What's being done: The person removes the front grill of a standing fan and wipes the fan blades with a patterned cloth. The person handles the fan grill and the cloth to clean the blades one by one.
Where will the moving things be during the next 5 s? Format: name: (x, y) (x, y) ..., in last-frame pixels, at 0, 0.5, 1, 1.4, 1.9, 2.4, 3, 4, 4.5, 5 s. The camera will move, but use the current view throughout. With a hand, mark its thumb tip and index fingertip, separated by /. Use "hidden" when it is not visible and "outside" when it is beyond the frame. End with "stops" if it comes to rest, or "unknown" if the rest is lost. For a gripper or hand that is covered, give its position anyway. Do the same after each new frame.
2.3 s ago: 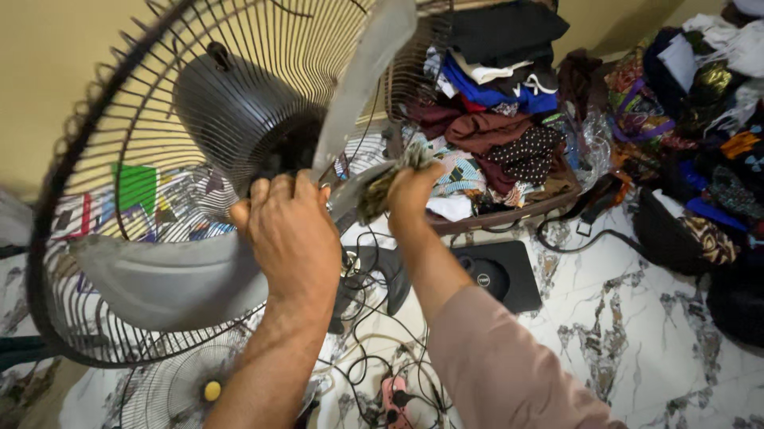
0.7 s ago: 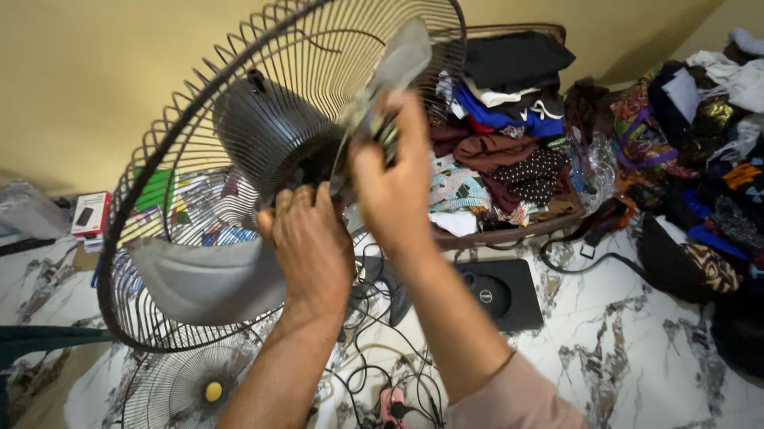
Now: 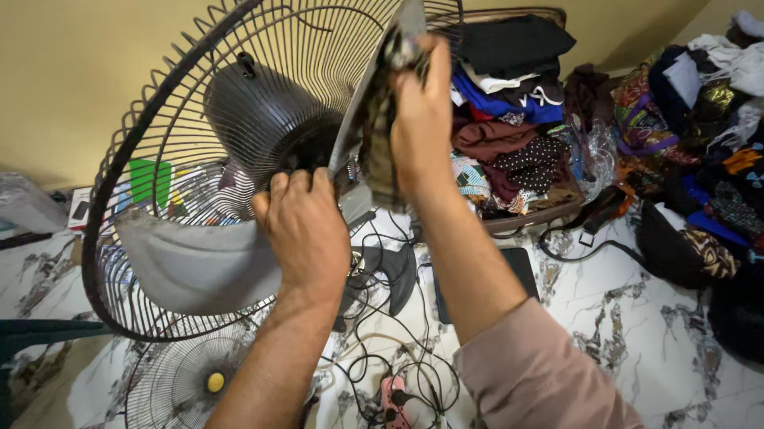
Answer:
patterned cloth: (384, 119) (351, 195) (359, 202) hidden hidden hidden (373, 179) (370, 164) (410, 169) (325, 270)
standing fan with grey blades: (286, 155) (291, 158) (303, 153) (301, 154) (293, 153) (301, 148) (287, 120) (290, 136) (277, 115) (287, 172)
left hand: (321, 186)/(322, 182) (327, 192)/(325, 181) (336, 203)/(327, 185) (328, 197)/(326, 186) (317, 193)/(320, 184) (345, 211)/(300, 167) (333, 166)/(293, 131) (345, 169)/(328, 167) (357, 160)/(316, 153) (321, 269)/(332, 244)
right hand: (398, 74)/(401, 53) (351, 215)/(356, 185) (344, 214)/(367, 192) (344, 224)/(316, 213) (286, 279)/(280, 253) (337, 219)/(314, 212) (356, 176)/(380, 168) (360, 157)/(364, 133) (432, 144)/(443, 101) (354, 310)/(325, 255)

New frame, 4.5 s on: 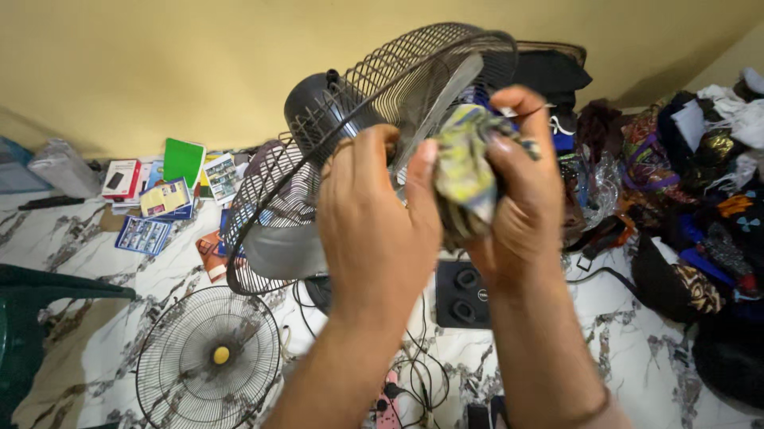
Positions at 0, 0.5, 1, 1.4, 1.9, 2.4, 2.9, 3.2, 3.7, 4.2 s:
patterned cloth: (466, 167) (382, 241) (419, 163) (411, 168) (401, 174) (391, 200) (390, 206) (427, 205) (468, 159) (395, 206)
standing fan with grey blades: (364, 113) (360, 159) (369, 154) (356, 166) (350, 166) (362, 165) (363, 169) (358, 166) (342, 172) (338, 167)
left hand: (432, 153)/(396, 145) (376, 241)/(384, 224) (390, 206)/(350, 149) (401, 201)/(375, 169) (386, 195)/(368, 189) (385, 186)/(373, 188) (385, 184)/(379, 188) (385, 178)/(379, 183) (377, 178)/(374, 185) (376, 181)/(375, 183)
right hand: (487, 149)/(500, 118) (407, 271)/(387, 227) (409, 179)/(427, 159) (390, 220)/(374, 212) (387, 191)/(404, 162) (379, 229)/(385, 216) (386, 227)/(394, 209) (432, 216)/(439, 195) (464, 166)/(475, 152) (396, 208)/(406, 194)

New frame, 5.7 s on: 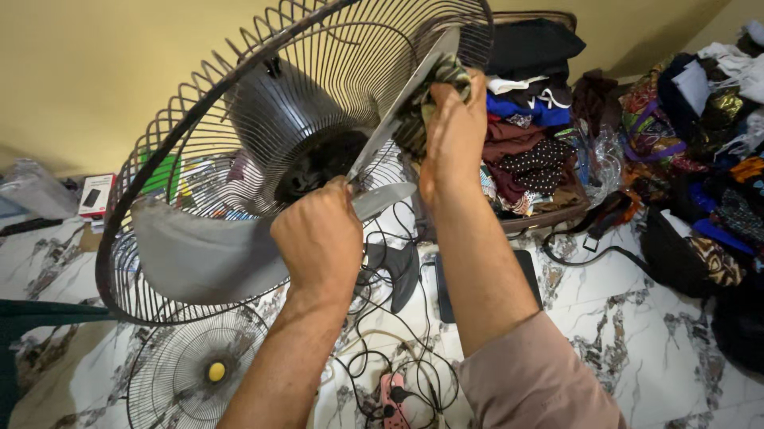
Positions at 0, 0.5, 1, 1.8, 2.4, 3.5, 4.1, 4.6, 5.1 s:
patterned cloth: (424, 105) (390, 155) (398, 130) (334, 182) (377, 64) (336, 157) (354, 200) (350, 209) (374, 197)
standing fan with grey blades: (308, 157) (309, 160) (313, 159) (311, 137) (315, 156) (306, 108) (321, 161) (319, 161) (328, 161)
left hand: (347, 186)/(344, 195) (351, 193)/(347, 196) (326, 280)/(271, 237) (284, 222)/(227, 163) (288, 189)/(284, 123) (282, 181)/(287, 125) (283, 185)/(284, 123) (273, 191)/(281, 136) (284, 192)/(290, 128)
right hand: (444, 89)/(454, 68) (377, 168)/(394, 142) (372, 120)/(403, 101) (324, 211)/(331, 169) (375, 73)/(389, 33) (321, 183)/(340, 157) (349, 222)/(353, 196) (313, 249)/(322, 229) (369, 211)/(379, 189)

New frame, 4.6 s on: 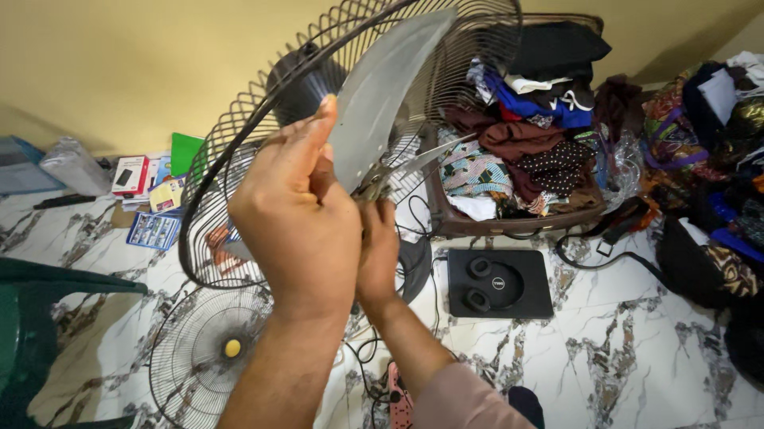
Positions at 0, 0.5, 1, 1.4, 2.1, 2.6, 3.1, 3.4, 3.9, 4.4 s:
patterned cloth: (374, 191) (396, 182) (399, 200) (349, 218) (239, 258) (365, 212) (406, 137) (391, 186) (521, 72) (464, 128)
standing fan with grey blades: (352, 137) (361, 137) (364, 137) (356, 138) (360, 138) (355, 137) (353, 124) stops
left hand: (312, 160)/(324, 106) (321, 162)/(333, 100) (325, 158)/(336, 104) (318, 164)/(329, 102) (316, 166)/(330, 106) (302, 161)/(310, 109) (301, 166)/(302, 110) (300, 170)/(306, 107) (297, 163)/(303, 114) (305, 165)/(312, 106)
right hand: (336, 227)/(346, 208) (391, 195)/(402, 173) (369, 221)/(392, 193) (299, 260)/(314, 231) (301, 244)/(313, 211) (352, 253)/(354, 226) (409, 152)/(417, 125) (387, 207)/(396, 179) (510, 103)/(532, 87) (444, 160)/(470, 126)

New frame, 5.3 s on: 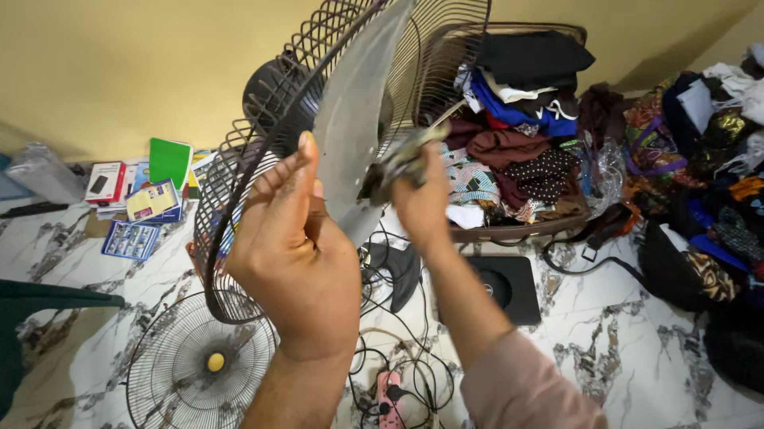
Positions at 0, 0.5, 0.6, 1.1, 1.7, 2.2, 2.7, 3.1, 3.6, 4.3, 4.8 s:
patterned cloth: (400, 164) (373, 188) (372, 144) (429, 46) (377, 199) (355, 165) (355, 173) (377, 95) (417, 66) (376, 201) (355, 204)
standing fan with grey blades: (346, 143) (348, 140) (338, 114) (356, 148) (359, 145) (339, 112) (343, 119) (333, 158) (347, 154) (350, 146) (348, 144)
left hand: (301, 196)/(305, 136) (310, 187)/(319, 143) (310, 195)/(319, 142) (319, 193)/(326, 141) (317, 192)/(326, 145) (318, 179)/(322, 145) (307, 175)/(309, 140) (315, 198)/(316, 137) (311, 201)/(315, 135) (316, 200)/(318, 134) (309, 199)/(308, 135)
right hand: (402, 174)/(409, 146) (357, 213)/(358, 189) (358, 194)/(367, 158) (430, 49)/(446, 17) (371, 217)/(370, 194) (354, 185)/(353, 163) (337, 192)/(346, 169) (374, 90)/(391, 64) (410, 66)/(429, 45) (371, 206)/(376, 185) (330, 236)/(341, 215)

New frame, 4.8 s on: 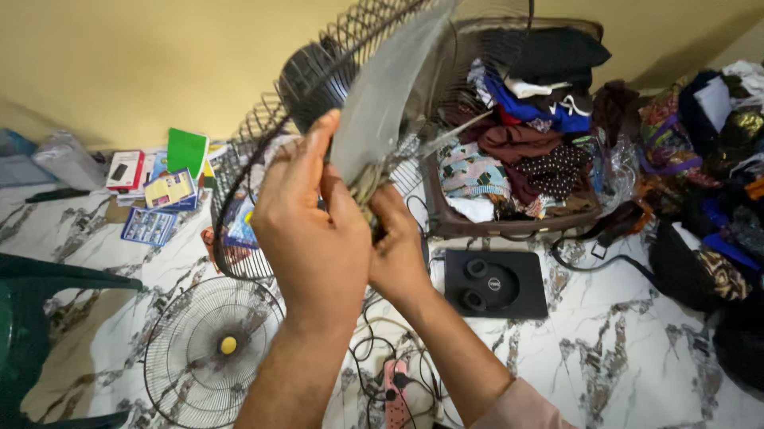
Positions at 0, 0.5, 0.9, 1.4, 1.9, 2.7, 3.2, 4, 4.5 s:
patterned cloth: (368, 191) (366, 165) (395, 134) (361, 64) (353, 82) (357, 59) (468, 45) (503, 92) (439, 176)
standing fan with grey blades: (368, 129) (362, 124) (323, 110) (323, 110) (381, 270) (395, 175) (421, 163) (400, 192) (371, 196)
left hand: (328, 182)/(328, 120) (325, 176)/(332, 116) (397, 216)/(359, 154) (296, 146)/(329, 31) (342, 136)/(282, 41) (419, 197)/(315, 54) (417, 202)/(392, 102) (391, 218)/(388, 119) (394, 225)/(341, 171)
right hand: (343, 221)/(354, 201) (351, 189)/(363, 159) (420, 148)/(389, 122) (428, 151)/(457, 97) (331, 145)/(330, 14) (331, 78)/(346, 35) (477, 41)/(478, 21) (531, 82)/(538, 88) (442, 179)/(463, 178)

